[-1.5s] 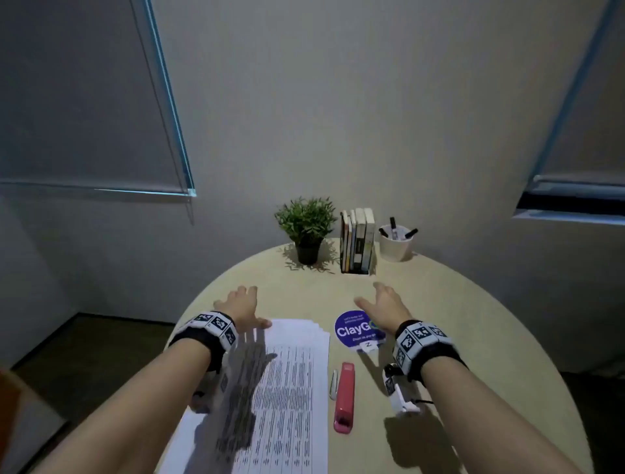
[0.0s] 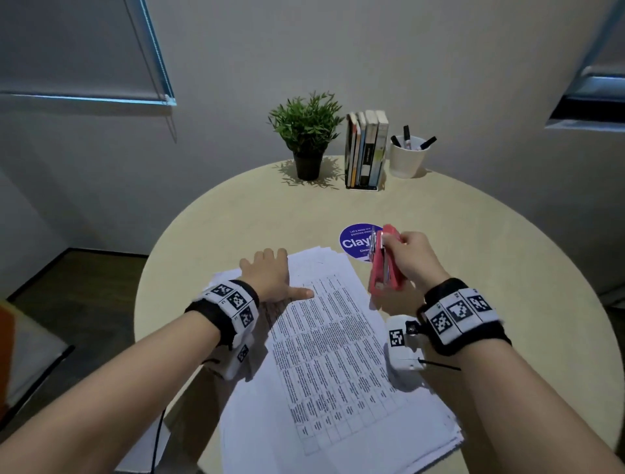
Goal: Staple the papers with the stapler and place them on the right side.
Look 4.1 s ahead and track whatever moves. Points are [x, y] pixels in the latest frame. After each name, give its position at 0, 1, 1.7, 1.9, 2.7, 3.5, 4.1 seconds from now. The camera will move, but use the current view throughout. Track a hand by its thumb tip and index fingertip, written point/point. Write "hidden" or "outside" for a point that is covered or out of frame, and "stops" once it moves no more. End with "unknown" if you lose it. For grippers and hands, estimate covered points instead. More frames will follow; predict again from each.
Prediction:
red stapler: [385, 260] [383, 294] [401, 287] [385, 308] [374, 341] [366, 325] [387, 311]
set of printed sheets: [327, 364] [341, 392] [355, 404] [354, 409] [343, 424] [336, 423] [344, 414]
stack of printed papers: [324, 366] [342, 408] stops
left hand: [313, 294]/[281, 263] [353, 297]/[346, 275] [353, 300]/[352, 283] [351, 321]/[344, 286] [337, 368]/[333, 322] [333, 372]/[336, 319] [316, 347]/[311, 317]
right hand: [384, 234]/[382, 251] [394, 269]/[376, 286] [400, 258]/[395, 274] [381, 272]/[390, 290] [360, 306]/[372, 305] [360, 287]/[370, 296] [372, 297]/[381, 303]

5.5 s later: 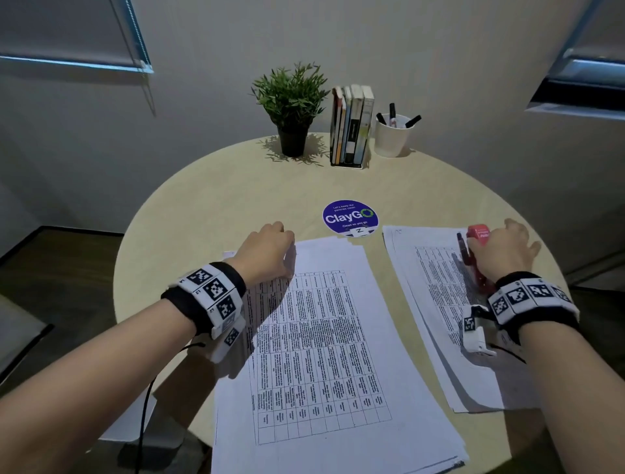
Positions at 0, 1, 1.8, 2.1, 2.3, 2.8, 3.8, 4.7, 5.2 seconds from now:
red stapler: [478, 256] [400, 244] [348, 293] [346, 294] [339, 293] [336, 278] [386, 268] [388, 215] [464, 202]
set of printed sheets: [461, 313] [477, 317] stops
set of printed sheets: [320, 352] [320, 352] [323, 367] [322, 367] [319, 368] [319, 370] [327, 368] [333, 239] [422, 247]
left hand: [291, 264]/[288, 250] [283, 265]/[286, 262] [312, 319]/[300, 293] [312, 321]/[307, 283] [312, 322]/[309, 279] [312, 325]/[309, 278] [307, 285]/[306, 272] [283, 182]/[291, 172] [353, 200]/[360, 178]
right hand: [473, 240]/[491, 242] [388, 221]/[392, 237] [332, 267]/[346, 266] [331, 264]/[344, 261] [330, 264]/[339, 263] [329, 252]/[337, 257] [377, 245]/[387, 262] [383, 191]/[381, 198] [453, 171]/[454, 186]

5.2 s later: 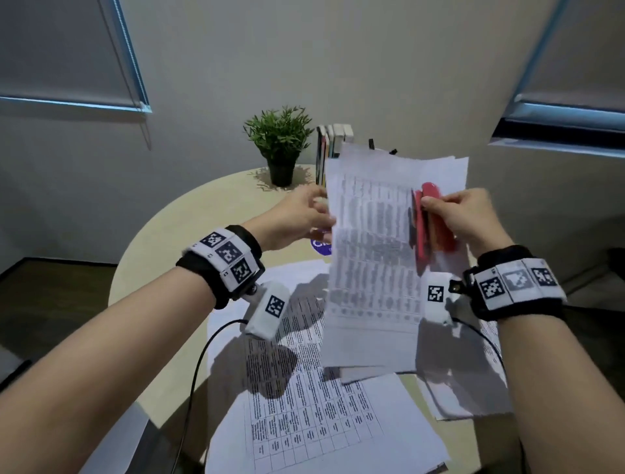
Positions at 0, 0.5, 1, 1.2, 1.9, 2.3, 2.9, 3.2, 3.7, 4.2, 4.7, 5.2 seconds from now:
red stapler: [433, 225] [451, 277] [401, 266] [354, 289] [335, 311] [332, 305] [336, 285] [347, 295] [358, 244] [444, 213] [458, 278] [405, 261]
set of printed sheets: [393, 262] [438, 316] [445, 312] [445, 312] [445, 312] [445, 312] [445, 312] [445, 312] [445, 312] [445, 312] hidden hidden
set of printed sheets: [308, 376] [308, 376] [312, 365] [310, 370] [300, 375] [300, 374] [298, 376] [305, 366] [308, 288] [407, 262] [449, 320] [449, 318]
left hand: [335, 224]/[341, 205] [292, 305]/[286, 266] [293, 292]/[289, 288] [302, 306]/[301, 273] [308, 331]/[303, 301] [307, 332]/[306, 299] [313, 314]/[300, 276] [312, 279]/[300, 282] [276, 220]/[270, 202] [342, 212]/[344, 220] [291, 294]/[289, 282] [296, 313]/[284, 273]
right hand: [421, 198]/[423, 211] [444, 263]/[468, 261] [391, 244]/[399, 261] [339, 266]/[354, 278] [323, 286]/[335, 286] [323, 281]/[332, 284] [328, 264]/[334, 279] [337, 274]/[340, 283] [355, 225]/[351, 228] [441, 186]/[442, 199] [448, 260]/[469, 262] [400, 240]/[401, 254]

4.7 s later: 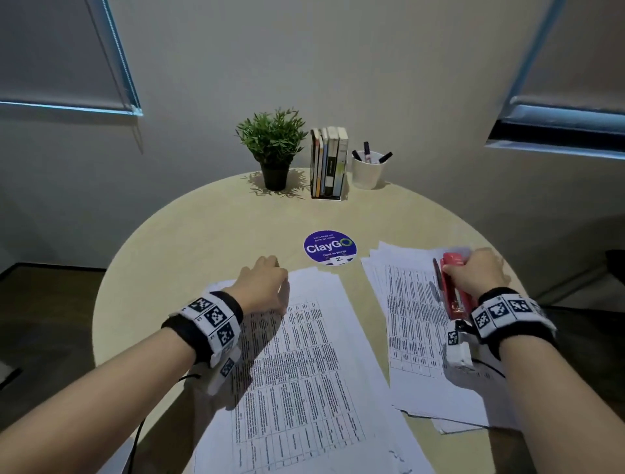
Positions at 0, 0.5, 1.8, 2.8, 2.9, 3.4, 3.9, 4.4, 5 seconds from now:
red stapler: [454, 284] [400, 268] [308, 303] [310, 295] [312, 291] [340, 288] [354, 222] [382, 191] [462, 278]
set of printed sheets: [298, 376] [298, 376] [293, 389] [297, 387] [298, 385] [298, 347] [299, 254] [333, 209] [442, 330]
left hand: [284, 303]/[282, 290] [288, 322]/[276, 280] [284, 344]/[274, 305] [283, 341]/[278, 300] [281, 323]/[277, 276] [275, 252]/[275, 253] [264, 205]/[268, 208] [282, 153]/[292, 159] [279, 312]/[270, 273]
right hand: [444, 266]/[465, 268] [395, 247]/[396, 261] [300, 278]/[308, 280] [305, 266]/[312, 272] [306, 265]/[317, 275] [322, 260]/[332, 285] [351, 193]/[341, 207] [388, 153]/[381, 177] [461, 251]/[480, 264]

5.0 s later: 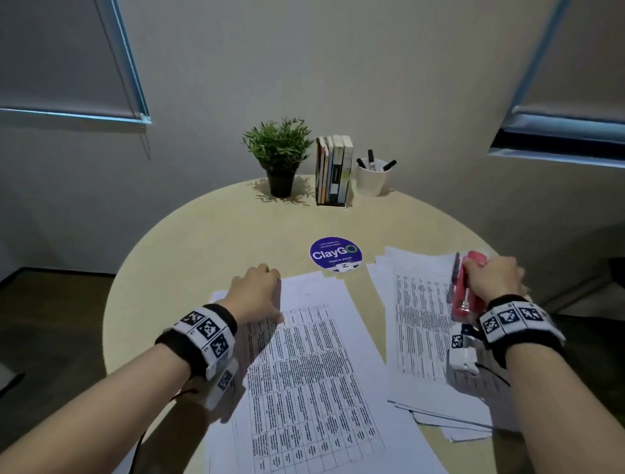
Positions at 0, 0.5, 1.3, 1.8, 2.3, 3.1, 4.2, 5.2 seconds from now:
red stapler: [468, 285] [361, 302] [322, 302] [326, 297] [347, 280] [415, 279] [330, 308] [303, 292]
set of printed sheets: [311, 376] [309, 377] [294, 377] [296, 377] [301, 373] [390, 331] [451, 335] [451, 335]
left hand: [286, 319]/[277, 279] [303, 335]/[288, 315] [298, 346]/[284, 316] [298, 348]/[284, 312] [248, 298]/[249, 296] [264, 296]/[258, 279] [285, 348]/[274, 310] [285, 348]/[275, 310]
right hand: [467, 259]/[486, 272] [344, 274]/[357, 288] [312, 279]/[321, 283] [324, 270]/[329, 276] [342, 256]/[343, 276] [407, 251]/[419, 270] [317, 282]/[329, 292] [296, 277]/[305, 279]

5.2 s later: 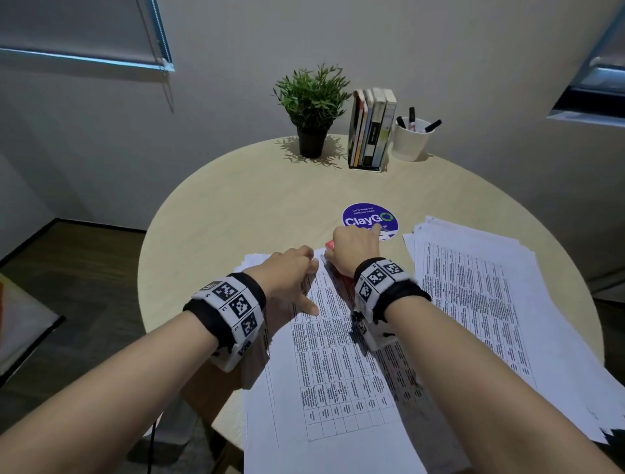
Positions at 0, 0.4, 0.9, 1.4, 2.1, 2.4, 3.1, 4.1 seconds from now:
red stapler: [337, 260] [334, 265] [332, 259] [363, 249] [386, 295] [381, 299] [382, 298] [378, 282]
set of printed sheets: [337, 347] [338, 345] [337, 345] [344, 345] [356, 362] [355, 364] [353, 360] [351, 351]
left hand: [318, 315]/[307, 276] [318, 312]/[304, 274] [319, 313]/[303, 275] [324, 296]/[319, 240] [321, 303]/[321, 270] [308, 297]/[320, 252] [251, 255]/[262, 239] [281, 237]/[281, 231]
right hand: [330, 244]/[340, 246] [333, 243]/[336, 245] [333, 236]/[337, 241] [362, 217]/[368, 239] [373, 263]/[385, 283] [369, 270]/[374, 284] [369, 272]/[373, 284] [372, 251]/[372, 271]

